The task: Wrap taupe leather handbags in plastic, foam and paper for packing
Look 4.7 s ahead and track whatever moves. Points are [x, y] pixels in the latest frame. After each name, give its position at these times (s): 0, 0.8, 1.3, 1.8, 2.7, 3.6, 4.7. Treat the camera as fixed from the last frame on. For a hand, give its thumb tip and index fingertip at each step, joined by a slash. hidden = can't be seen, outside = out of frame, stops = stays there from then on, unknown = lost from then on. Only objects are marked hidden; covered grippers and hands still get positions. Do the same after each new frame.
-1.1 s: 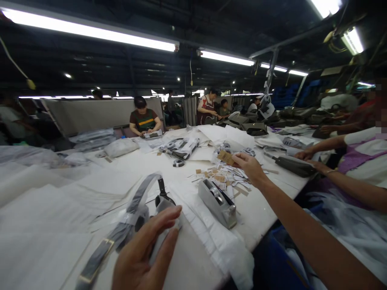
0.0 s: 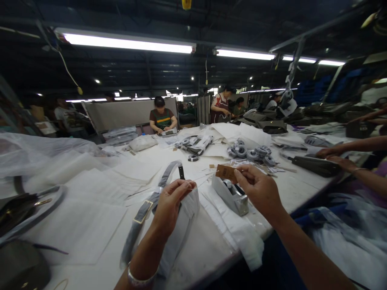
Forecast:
foam-wrapped taupe handbag: [172, 226] [172, 226] [172, 226] [172, 226] [172, 226] [160, 225] [146, 229]
brown hang tag with string: [226, 172] [227, 188] [178, 213] [153, 222] [147, 228] [149, 234] [119, 244]
left hand: [189, 183]/[191, 189] [192, 184]/[196, 191] [160, 176]/[166, 180] [160, 179]/[168, 186] [146, 182]/[154, 188] [143, 233]/[151, 225] [103, 254]/[128, 236]
right hand: [235, 172]/[234, 170] [231, 194]/[229, 190] [195, 228]/[190, 219] [155, 233]/[164, 190] [168, 222]/[156, 206] [146, 230]/[147, 246] [126, 247]/[118, 226]

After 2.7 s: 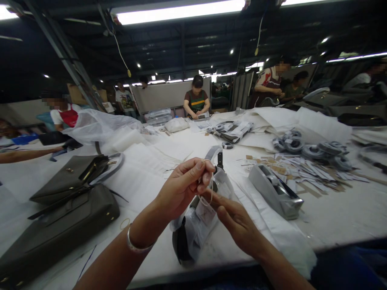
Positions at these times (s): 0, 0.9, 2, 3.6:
foam-wrapped taupe handbag: [197, 222] [197, 202] [186, 205] [205, 202]
brown hang tag with string: [206, 208] [193, 209] [172, 211] [185, 249]
left hand: [204, 162]/[212, 169] [187, 206]/[192, 201] [161, 215]/[176, 205] [174, 217]/[180, 205]
right hand: [219, 206]/[204, 187] [190, 205]/[190, 218] [176, 214]/[170, 196] [190, 219]/[177, 210]

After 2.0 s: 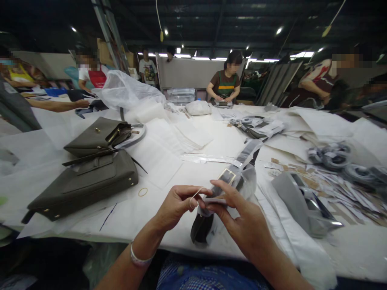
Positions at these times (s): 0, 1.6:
foam-wrapped taupe handbag: [227, 197] [251, 201]
brown hang tag with string: [213, 200] [230, 245]
left hand: [201, 201]/[209, 193] [214, 206]/[217, 195]
right hand: [212, 203]/[209, 183] [229, 213]/[225, 202]

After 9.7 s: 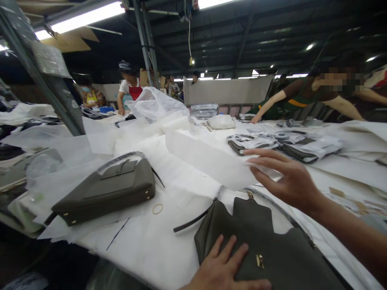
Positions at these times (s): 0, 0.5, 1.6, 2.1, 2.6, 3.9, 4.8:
translucent white foam sheet: [212, 160] [260, 256] [260, 257] [272, 260] [267, 260] [259, 244] [257, 228]
left hand: outside/[270, 283] outside/[257, 285] outside/[256, 281] outside/[302, 286] [260, 270]/[263, 237] [242, 250]/[257, 248] [241, 225]/[247, 220]
right hand: [252, 170]/[243, 165] outside/[281, 284] [272, 289]/[256, 245] [271, 287]/[256, 248] outside/[263, 259] [280, 286]/[261, 248] [284, 249]/[268, 234]

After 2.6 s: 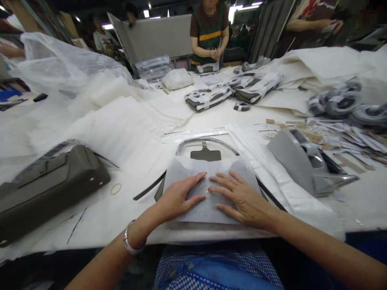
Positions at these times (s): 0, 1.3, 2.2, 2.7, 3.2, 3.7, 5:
translucent white foam sheet: [209, 189] [207, 181] [206, 170] [203, 169] [205, 178] [210, 189] [206, 191]
left hand: [204, 198]/[207, 175] [193, 191]/[204, 184] [191, 172]/[197, 167] [196, 166]/[192, 161] [196, 168]/[199, 163] [204, 206]/[209, 179] [198, 199]/[197, 184]
right hand: [218, 207]/[208, 190] [220, 201]/[208, 183] [224, 177]/[214, 171] [218, 165]/[217, 164] [213, 169]/[213, 164] [214, 169]/[213, 163] [219, 187]/[199, 182]

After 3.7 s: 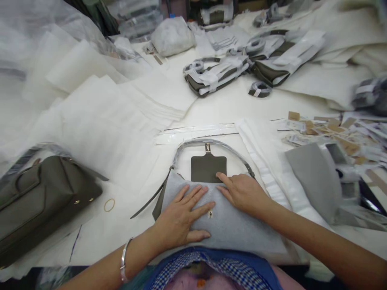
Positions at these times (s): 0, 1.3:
translucent white foam sheet: [215, 215] [210, 225]
left hand: [207, 238]/[214, 204] [201, 233]/[200, 216]
right hand: [219, 188]/[219, 176] [225, 213]/[202, 206]

